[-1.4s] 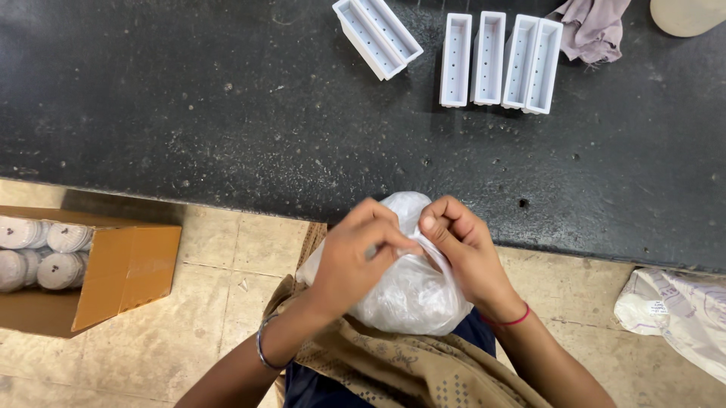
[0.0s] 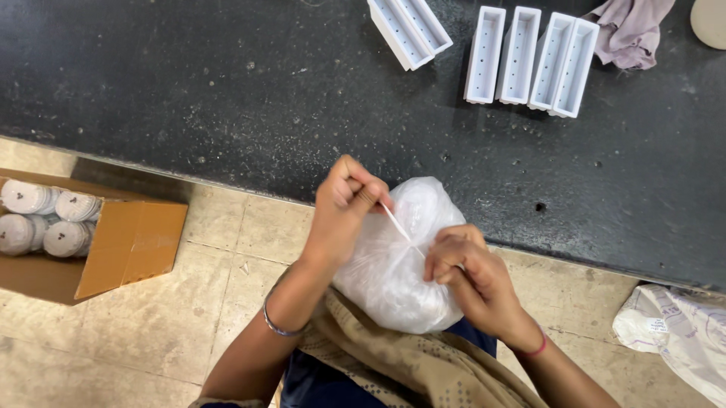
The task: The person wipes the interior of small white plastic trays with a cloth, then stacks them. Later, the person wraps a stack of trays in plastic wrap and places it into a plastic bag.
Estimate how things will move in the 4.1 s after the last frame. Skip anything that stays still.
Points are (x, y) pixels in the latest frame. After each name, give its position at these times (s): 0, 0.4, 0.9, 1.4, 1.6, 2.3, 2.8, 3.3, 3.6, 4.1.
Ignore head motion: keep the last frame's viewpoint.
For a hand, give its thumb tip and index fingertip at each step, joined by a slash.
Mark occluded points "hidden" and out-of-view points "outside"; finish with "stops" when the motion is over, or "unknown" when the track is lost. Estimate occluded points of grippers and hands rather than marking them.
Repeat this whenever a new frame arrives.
filled translucent white plastic bag: (399, 261) (401, 259) (407, 257) (414, 263) (409, 259) (397, 267) (394, 254) (395, 270) (402, 269) (405, 273)
left hand: (377, 182)/(371, 185) (373, 179)/(364, 184) (395, 210)/(392, 207) (421, 231)/(425, 231) (405, 219)/(410, 217) (418, 229)/(421, 198) (389, 222)/(378, 185) (426, 247)/(431, 210) (427, 261)/(432, 219) (426, 249)/(418, 232)
right hand: (439, 265)/(444, 276) (471, 248)/(472, 251) (473, 224)/(474, 229) (443, 208)/(443, 201) (433, 220)/(435, 208) (408, 253)/(403, 239) (409, 248)/(406, 234) (423, 246)/(417, 240) (432, 243)/(424, 238) (438, 258)/(451, 227)

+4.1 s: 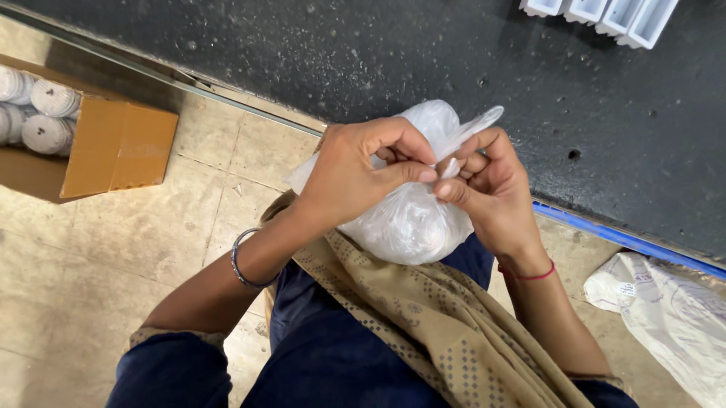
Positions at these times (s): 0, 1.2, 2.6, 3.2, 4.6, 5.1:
filled translucent white plastic bag: (405, 195) (407, 185) (397, 181) (395, 184) (406, 175) (400, 170)
left hand: (433, 170)/(426, 152) (414, 168)/(413, 163) (381, 173)/(394, 162) (381, 166)/(392, 160) (385, 142)/(379, 134) outside
right hand: (442, 183)/(462, 153) (452, 186)/(455, 154) (397, 191)/(391, 172) (396, 181)/(398, 171) (451, 196)/(453, 192) outside

